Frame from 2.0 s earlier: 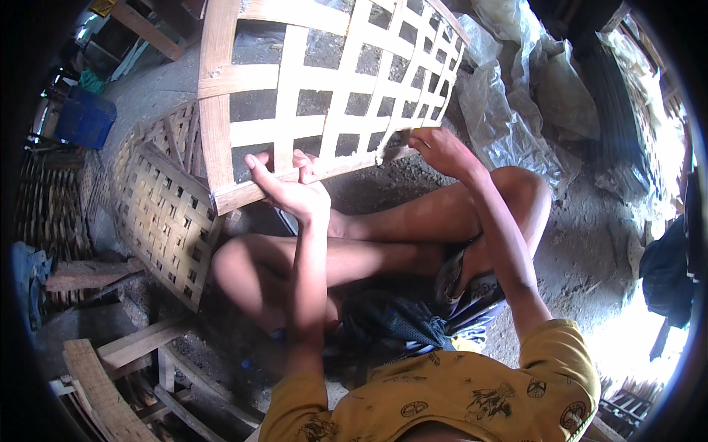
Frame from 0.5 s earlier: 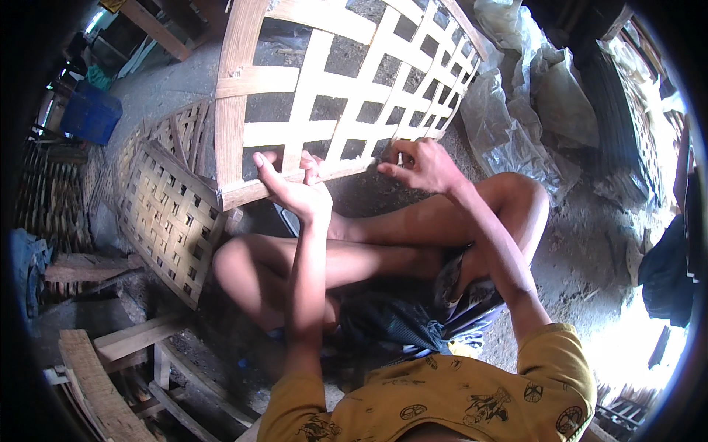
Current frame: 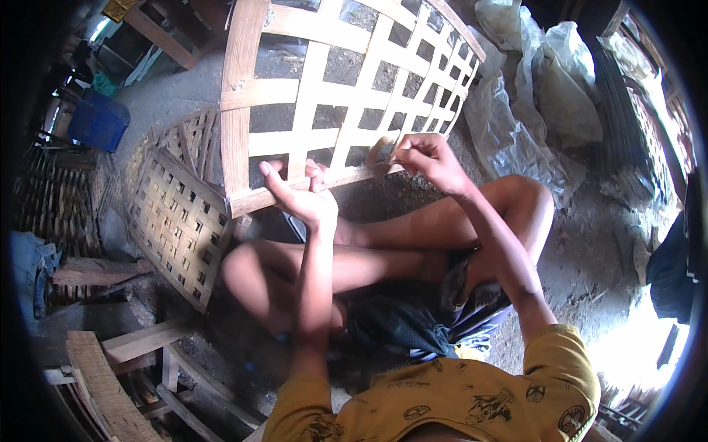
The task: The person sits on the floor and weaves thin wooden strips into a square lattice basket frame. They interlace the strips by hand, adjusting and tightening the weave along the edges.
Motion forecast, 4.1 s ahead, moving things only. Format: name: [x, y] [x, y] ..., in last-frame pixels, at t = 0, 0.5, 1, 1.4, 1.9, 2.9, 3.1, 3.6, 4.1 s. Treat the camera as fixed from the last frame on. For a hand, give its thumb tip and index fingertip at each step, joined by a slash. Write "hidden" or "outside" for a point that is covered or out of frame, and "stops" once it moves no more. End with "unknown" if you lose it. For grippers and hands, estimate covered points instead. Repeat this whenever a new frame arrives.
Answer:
woven bamboo lattice panel: [356, 95] [356, 96] [358, 95] [360, 97] [361, 93] [360, 93] [370, 93] [372, 90] [370, 85]
small thin bamboo stick: [387, 162] hidden hidden hidden [395, 155] [376, 159] [383, 162] [380, 169] [368, 171]
left hand: [256, 166]/[288, 160] [255, 169]/[284, 160] [258, 170]/[292, 162] [264, 170]/[287, 163] [266, 168]/[285, 162] [267, 167]/[291, 162] [272, 167]/[297, 163] [280, 169]/[303, 162] [290, 169]/[309, 158]
right hand: [403, 156]/[401, 164] [423, 129]/[417, 144] [407, 140]/[407, 150] [395, 159]/[394, 159] [403, 141]/[399, 153] [387, 162]/[379, 157] [397, 167]/[388, 159] [391, 178]/[382, 169] [383, 170]/[370, 172]

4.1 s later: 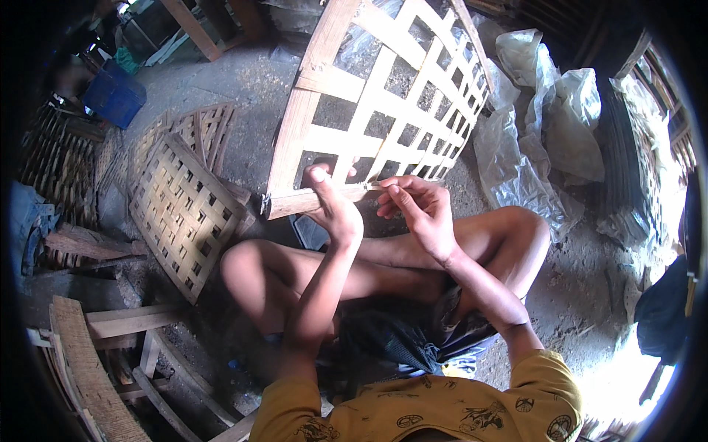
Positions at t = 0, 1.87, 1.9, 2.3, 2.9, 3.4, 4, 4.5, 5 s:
woven bamboo lattice panel: [393, 105] [405, 113] [405, 112] [403, 108] [391, 111] [397, 111] [402, 113] [389, 112] [401, 114]
small thin bamboo stick: [379, 186] [398, 184] [398, 184] [400, 184] hidden hidden [405, 189] [406, 186] hidden
left hand: [307, 174]/[324, 166] [318, 209]/[340, 175] [317, 207]/[338, 174] [313, 207]/[340, 175] [310, 207]/[337, 173] [313, 207]/[339, 174] [328, 210]/[347, 178] [327, 208]/[343, 178] [333, 212]/[348, 180]
right hand: [394, 187]/[381, 187] [415, 189]/[403, 185] [419, 186]/[407, 183] [421, 193]/[410, 182] [406, 199]/[400, 186] [407, 186]/[402, 180] [428, 193]/[413, 185] [423, 196]/[415, 188] [419, 194]/[413, 183]

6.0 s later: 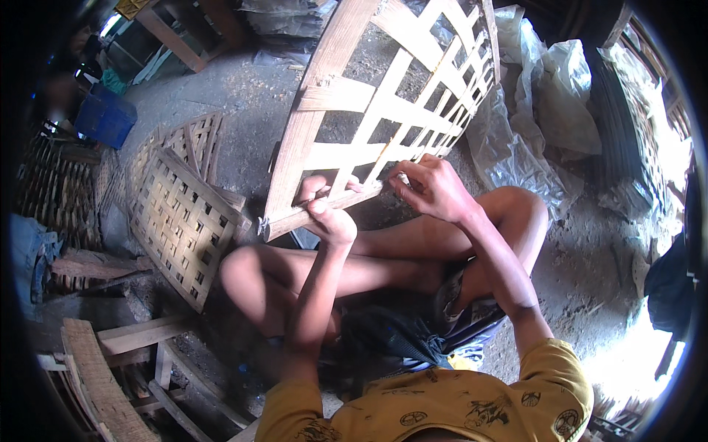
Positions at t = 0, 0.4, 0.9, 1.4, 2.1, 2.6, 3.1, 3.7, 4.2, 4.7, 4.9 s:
woven bamboo lattice panel: [398, 107] [398, 105] [396, 105] [392, 106] [390, 106] [390, 104] [399, 100] [394, 93] [386, 95] [379, 92] [365, 84]
small thin bamboo stick: hidden hidden [396, 175] [397, 182] [394, 184] [397, 185] [388, 184] [376, 184] [383, 172] [402, 133] [410, 118]
left hand: [311, 209]/[332, 179] [313, 208]/[334, 179] [316, 210]/[328, 177] [317, 209]/[331, 179] [318, 209]/[333, 180] [320, 211]/[337, 176] [313, 235]/[350, 166] [333, 222]/[341, 163] [321, 194]/[341, 164] [314, 176]/[335, 149] [317, 168]/[334, 148]
right hand: [398, 184]/[396, 178] [417, 163]/[408, 167] [403, 172]/[401, 171] [397, 179]/[395, 181] [397, 184]/[393, 182] [396, 181]/[384, 183] [384, 181]/[374, 184] [400, 172]/[383, 166] [408, 174]/[393, 165] [459, 141]/[451, 124] [430, 90]/[445, 61]

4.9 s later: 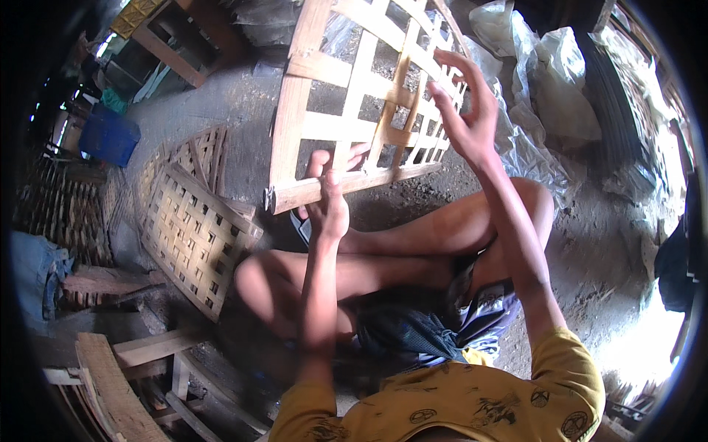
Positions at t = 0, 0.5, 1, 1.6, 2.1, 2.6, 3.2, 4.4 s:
woven bamboo lattice panel: [367, 88] [376, 95] [375, 94] [376, 96] [380, 97] [377, 98] [391, 88] [384, 95]
small thin bamboo stick: [412, 118] [426, 84] [426, 83] [428, 87] [431, 87] [426, 88] [438, 83] [435, 87]
left hand: [327, 172]/[342, 152] [334, 176]/[342, 152] [359, 165]/[344, 153] [357, 169]/[349, 158] [350, 159]/[334, 144] [358, 158]/[335, 146] [349, 167]/[328, 156] [350, 173]/[342, 166]
right hand: [430, 90]/[442, 61] [405, 120]/[414, 94] [410, 114]/[415, 93] [411, 118]/[416, 95] [410, 119]/[415, 98] [408, 119]/[413, 98] [417, 113]/[423, 92] [417, 117]/[422, 96]

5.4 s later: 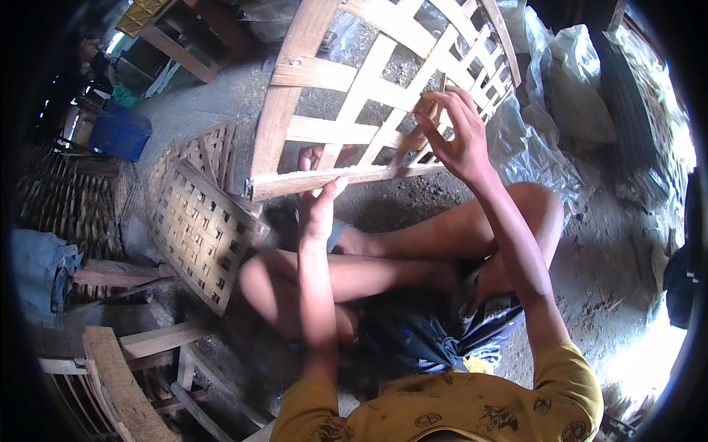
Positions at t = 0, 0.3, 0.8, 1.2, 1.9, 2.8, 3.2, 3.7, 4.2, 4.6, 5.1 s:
woven bamboo lattice panel: [393, 93] [394, 87] [398, 81] [425, 76] [417, 91] [390, 89] [392, 85] [384, 92] [386, 95] [386, 97] [373, 115]
small thin bamboo stick: [442, 86] [445, 84] [442, 109] [328, 171] [310, 188] [361, 163] [378, 155] [354, 169] [409, 121] [440, 96] [416, 104]
left hand: [342, 181]/[327, 147] [234, 189]/[260, 132] [232, 174]/[289, 127] [234, 192]/[296, 145] [237, 216]/[297, 160] [232, 197]/[286, 151] [234, 198]/[286, 153] [230, 208]/[280, 162] [224, 201]/[267, 151] [241, 218]/[287, 147] [273, 234]/[301, 135]
right hand: [422, 118]/[426, 96] [428, 114]/[431, 93] [449, 119]/[447, 106] [353, 171]/[339, 157] [341, 194]/[318, 177] [376, 180]/[360, 170] [405, 165]/[390, 151] [390, 171]/[370, 158] [429, 131]/[437, 108] [410, 121]/[428, 81] [392, 139]/[408, 101]

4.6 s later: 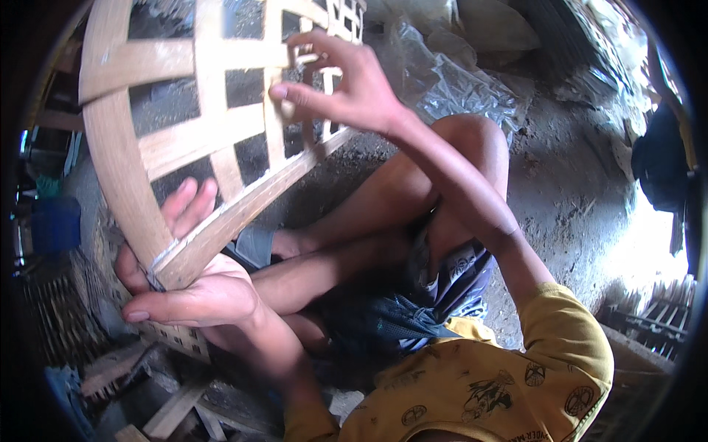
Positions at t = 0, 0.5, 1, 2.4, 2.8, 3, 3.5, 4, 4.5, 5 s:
woven bamboo lattice panel: [227, 94] [235, 115] [241, 97] [242, 107] [236, 93] [232, 84] [170, 136] [165, 124] [150, 147] [154, 148]
small thin bamboo stick: [308, 57] [281, 79] [307, 40] hidden [320, 47] [315, 49] [247, 174] [204, 210] [215, 207] [194, 201]
left hand: [129, 326]/[145, 211] [142, 355]/[133, 208] [158, 352]/[134, 218] [165, 266]/[134, 147] [126, 246]/[119, 160] [122, 227]/[120, 162] [142, 257]/[130, 195] [146, 270]/[138, 200] [127, 305]/[128, 200] [124, 304]/[127, 199]
right hand: [279, 102]/[290, 47] [264, 133]/[273, 79] [282, 83]/[297, 46] [304, 55]/[317, 23] [293, 68]/[311, 34] [300, 60]/[311, 35] [246, 161]/[240, 137] [225, 189]/[194, 196] [244, 197]/[205, 199] [220, 182]/[179, 201]

